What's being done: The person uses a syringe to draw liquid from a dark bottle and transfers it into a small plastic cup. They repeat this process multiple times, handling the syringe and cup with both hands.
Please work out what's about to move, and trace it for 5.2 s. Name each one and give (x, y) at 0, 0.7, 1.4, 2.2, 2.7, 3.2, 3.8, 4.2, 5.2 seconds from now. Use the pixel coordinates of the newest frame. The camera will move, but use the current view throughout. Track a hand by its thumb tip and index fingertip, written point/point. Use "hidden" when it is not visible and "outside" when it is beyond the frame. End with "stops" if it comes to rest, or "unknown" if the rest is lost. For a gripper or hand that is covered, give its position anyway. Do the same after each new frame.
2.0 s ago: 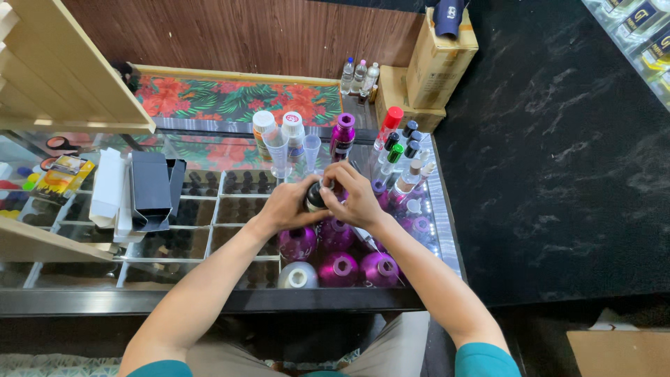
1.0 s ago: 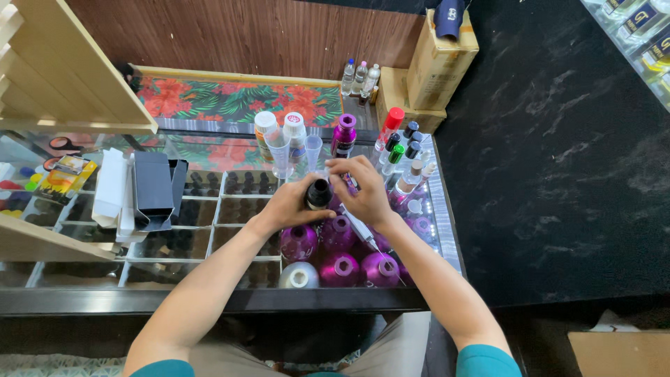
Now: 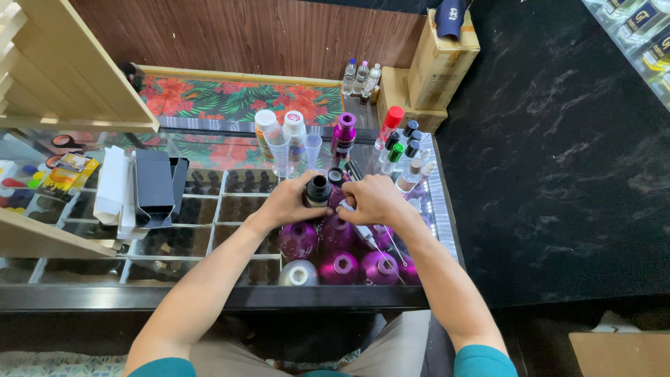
dark bottle with label: (317, 191) (315, 193) (317, 195) (321, 199) stops
plastic syringe with long needle: (362, 229) (358, 190) (377, 146) (382, 147) (376, 153) (374, 158) (379, 159) (380, 161) (374, 153)
left hand: (331, 213)/(326, 178) (329, 220)/(329, 177) (330, 221)/(327, 185) (331, 224)/(329, 190) stops
right hand: (336, 211)/(356, 204) (351, 170)/(350, 162) (391, 137)/(389, 135) (404, 135)/(391, 124) (394, 141)/(377, 134) (393, 141)/(370, 148) (402, 141)/(370, 156) (410, 141)/(374, 161) (380, 152)/(366, 143)

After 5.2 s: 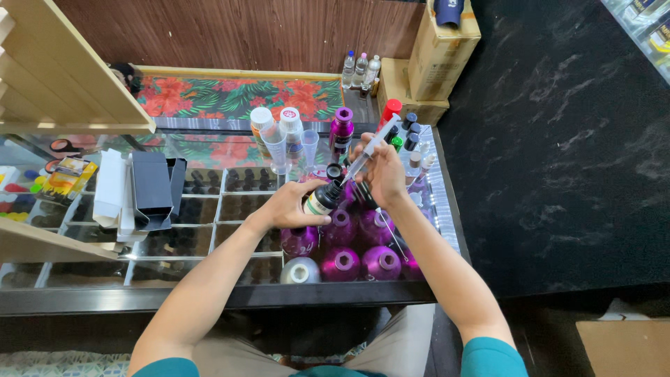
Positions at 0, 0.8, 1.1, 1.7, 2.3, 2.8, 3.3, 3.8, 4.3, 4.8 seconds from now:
plastic syringe with long needle: (368, 150) (368, 150) (368, 150) (368, 150) (394, 135) stops
left hand: (330, 221)/(332, 187) (330, 221)/(332, 188) (330, 221)/(332, 188) (330, 221)/(331, 188) (330, 214)/(326, 179) (339, 217)/(336, 178) (335, 212)/(329, 177) (313, 179)/(314, 175) stops
right hand: (378, 146)/(364, 137) (377, 147)/(364, 138) (378, 147)/(364, 138) (377, 147)/(364, 139) (403, 131)/(395, 121) stops

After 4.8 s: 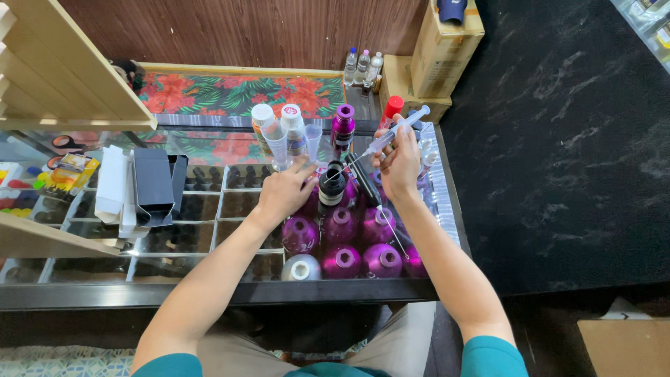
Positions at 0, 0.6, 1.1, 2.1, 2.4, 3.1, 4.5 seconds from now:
small clear plastic measuring cup: (312, 143) (305, 164) (306, 165) (302, 173) stops
left hand: (314, 180)/(316, 168) (313, 188)/(292, 182) (302, 169)/(308, 149) (297, 161)/(304, 191) (298, 161)/(307, 186) (293, 161)/(309, 181) (284, 160)/(310, 169)
right hand: (405, 127)/(396, 117) (404, 127)/(399, 117) (404, 128)/(399, 118) (389, 129)/(427, 114) (394, 129)/(428, 115) stops

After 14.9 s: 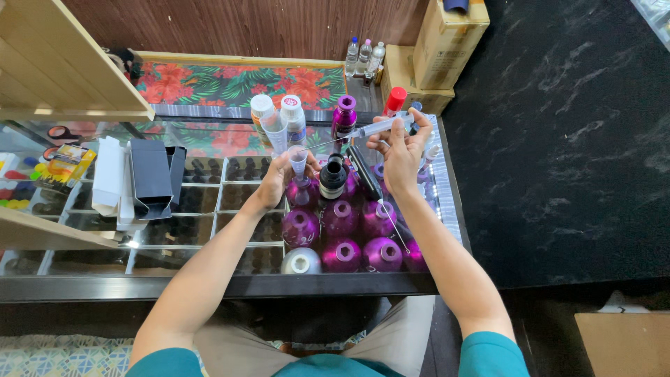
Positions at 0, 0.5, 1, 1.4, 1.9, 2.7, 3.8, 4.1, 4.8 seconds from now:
dark bottle with label: (333, 179) (333, 179) (333, 179) (333, 179) (333, 179) (333, 179) (333, 179) (332, 178) (317, 179)
small clear plastic measuring cup: (298, 164) (298, 165) (298, 164) (298, 164) (298, 165) (299, 165) (304, 142) stops
left hand: (284, 149)/(316, 156) (285, 148)/(317, 156) (285, 149)/(317, 156) (286, 149)/(317, 156) (287, 148)/(318, 157) (311, 189)/(291, 175) (310, 193)/(313, 176) (339, 201)/(329, 165) (326, 202)/(318, 170)

